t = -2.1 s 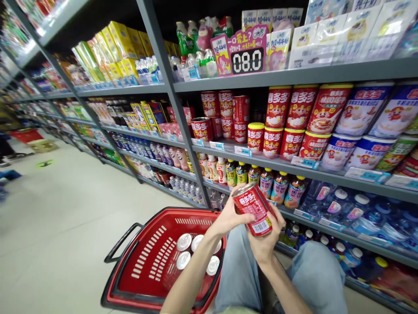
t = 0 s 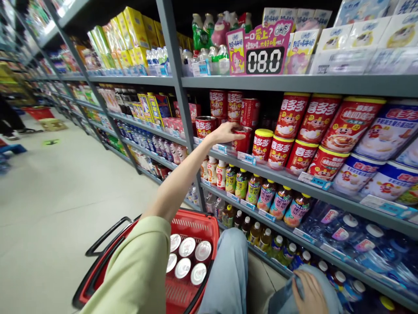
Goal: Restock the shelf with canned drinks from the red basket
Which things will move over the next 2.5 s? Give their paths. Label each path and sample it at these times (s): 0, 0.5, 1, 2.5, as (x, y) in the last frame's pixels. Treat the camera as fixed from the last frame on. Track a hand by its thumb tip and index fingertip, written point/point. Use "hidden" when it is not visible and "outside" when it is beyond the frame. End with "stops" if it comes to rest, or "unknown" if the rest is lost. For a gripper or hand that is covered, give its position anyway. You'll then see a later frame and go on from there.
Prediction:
left hand: (244, 138)/(241, 131) (245, 137)/(236, 122) (246, 137)/(234, 128) (233, 137)/(225, 125)

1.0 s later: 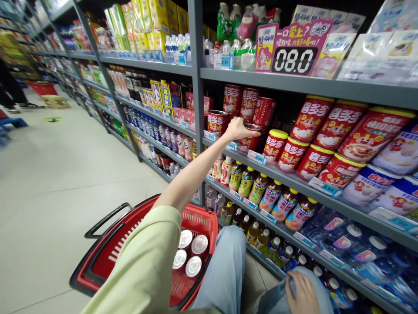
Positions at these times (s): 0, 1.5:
left hand: (258, 135)/(247, 125) (246, 134)/(239, 121)

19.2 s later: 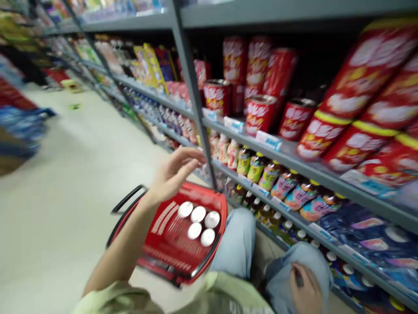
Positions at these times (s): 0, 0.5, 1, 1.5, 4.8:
left hand: (200, 161)/(203, 156) (174, 187)/(177, 188) (273, 132)/(286, 120) (293, 104)/(301, 106) (304, 60)/(299, 50)

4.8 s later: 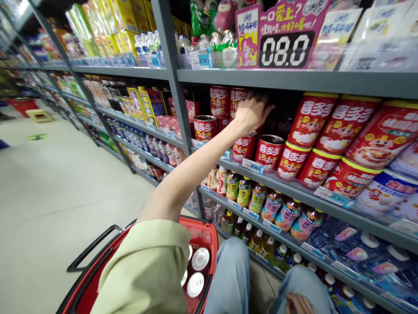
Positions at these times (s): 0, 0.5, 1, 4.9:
red drink can with silver lid: (182, 278) (182, 278) hidden (269, 154)
left hand: (272, 108)/(268, 100) (174, 247)/(177, 234) unknown

